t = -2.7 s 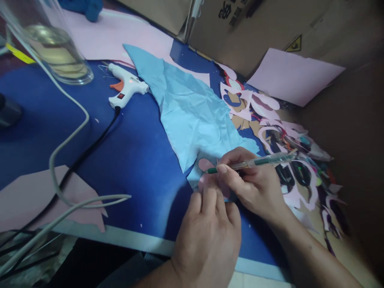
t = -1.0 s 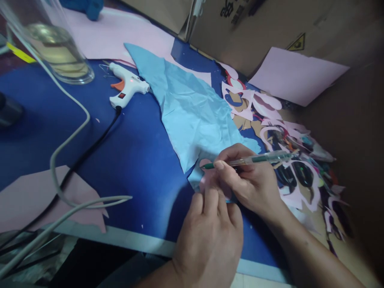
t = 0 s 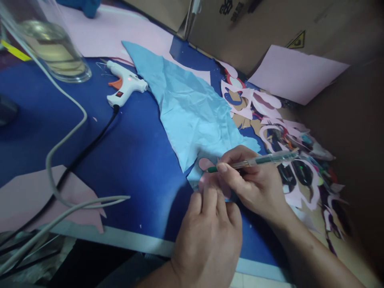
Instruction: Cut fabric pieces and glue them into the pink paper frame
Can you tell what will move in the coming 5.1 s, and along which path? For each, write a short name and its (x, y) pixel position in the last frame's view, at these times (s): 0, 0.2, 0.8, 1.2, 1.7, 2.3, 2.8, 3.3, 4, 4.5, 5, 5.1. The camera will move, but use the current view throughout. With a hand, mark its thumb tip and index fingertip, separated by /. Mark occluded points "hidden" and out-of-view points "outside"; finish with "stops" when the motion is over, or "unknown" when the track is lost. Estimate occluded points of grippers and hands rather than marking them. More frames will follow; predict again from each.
green and clear pen: (250, 162) (250, 164) (248, 168) (249, 164) (263, 164) (254, 203) (241, 202) (244, 205) (288, 218) (254, 192) (251, 197) (251, 196)
pink paper template: (211, 177) (211, 177) (210, 172) (211, 177) (213, 175) (212, 171) (215, 183) (214, 183) (214, 182) (211, 184) stops
left hand: (230, 210)/(220, 204) (229, 210)/(221, 202) (229, 210)/(222, 199) (228, 210)/(221, 202) (229, 210)/(220, 204) (217, 203)/(217, 191) (196, 170)/(207, 181) (194, 167)/(198, 180) (193, 169)/(195, 183) (194, 170)/(195, 180) stops
right hand: (217, 164)/(219, 174) (217, 166)/(220, 174) (214, 170)/(218, 180) (218, 165)/(221, 174) (224, 158)/(222, 160) (235, 194)/(222, 183) (231, 196)/(221, 188) (231, 197)/(221, 188) (247, 196)/(241, 200) (220, 181)/(221, 186) (218, 183)/(218, 191) (218, 184)/(218, 191)

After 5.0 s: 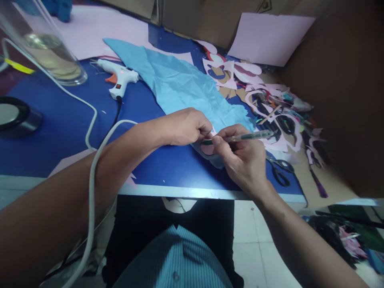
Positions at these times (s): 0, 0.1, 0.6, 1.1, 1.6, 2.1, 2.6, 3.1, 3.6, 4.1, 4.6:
green and clear pen: (239, 138) (239, 138) (239, 141) (239, 142) (244, 146) (241, 147) (244, 150) (242, 149) (244, 150) (255, 154) (247, 152)
right hand: (213, 137)/(215, 145) (213, 137)/(215, 144) (213, 139)/(215, 148) (213, 141)/(215, 150) (216, 144)/(219, 152) (216, 146)/(219, 153) (218, 148)/(220, 155) (216, 146)/(219, 153) (218, 148)/(220, 154) (225, 152)/(226, 158) (222, 149)/(223, 156)

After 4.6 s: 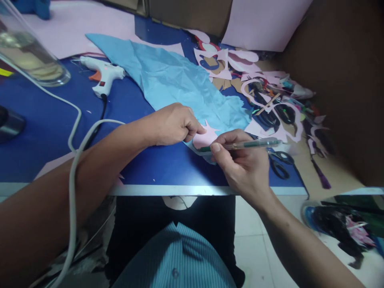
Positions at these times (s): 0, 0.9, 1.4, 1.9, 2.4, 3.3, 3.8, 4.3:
green and clear pen: (239, 146) (266, 173) (268, 171) (269, 171) (267, 171) (283, 109) hidden hidden
pink paper template: (205, 138) (204, 136) (196, 142) (193, 140) (246, 77) (245, 101) stops
left hand: (184, 133)/(188, 145) (202, 138)/(206, 128) (194, 128)/(204, 129) (193, 140)/(194, 138) (243, 82)/(247, 69) (213, 110)/(220, 101) (180, 167)/(193, 164) (185, 167)/(190, 159)
right hand: (213, 144)/(214, 151) (248, 159)/(245, 155) (248, 160)/(246, 154) (252, 160)/(249, 154) (254, 159)/(248, 154) (298, 117)/(281, 108) unknown

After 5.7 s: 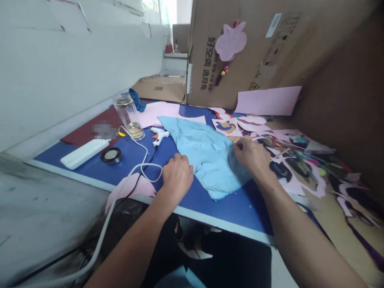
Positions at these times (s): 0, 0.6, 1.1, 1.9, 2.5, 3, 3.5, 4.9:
light blue fabric: (204, 152) (212, 149) (213, 144) (218, 146) (220, 143) (220, 143) (220, 143) (209, 153)
black-handled scissors: (288, 201) (288, 201) (288, 201) (288, 201) (285, 199) (283, 204) (281, 209) (265, 215)
left hand: (190, 166)/(185, 165) (198, 149)/(196, 150) (205, 140)/(200, 139) (201, 142)/(198, 126) (213, 144)/(215, 128) (214, 145)/(221, 138) (217, 148)/(226, 141) (218, 209)/(217, 198)
right hand: (237, 146)/(236, 148) (242, 140)/(239, 136) (227, 146)/(223, 143) (247, 139)/(240, 136) (304, 214)/(284, 197) unknown

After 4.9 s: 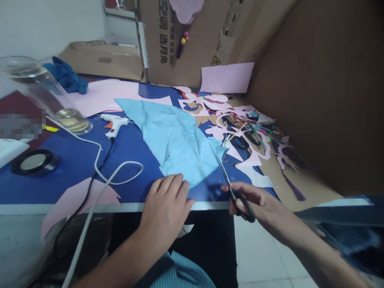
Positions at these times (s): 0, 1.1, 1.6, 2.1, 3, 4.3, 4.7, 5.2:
light blue fabric: (175, 139) (176, 136) (174, 135) (174, 134) (173, 134) (171, 134) stops
black-handled scissors: (232, 190) (226, 199) (226, 194) (221, 192) (217, 192) (213, 185) (212, 183) (210, 182)
left hand: (191, 196)/(190, 185) (186, 184)/(190, 191) (194, 183)/(195, 182) stops
right hand: (231, 199)/(220, 190) (230, 198)/(218, 208) (234, 193)/(217, 203) (225, 190)/(213, 201) (218, 192)/(211, 199) (212, 185)/(207, 194) (211, 183)/(206, 192) (211, 182)/(205, 190)

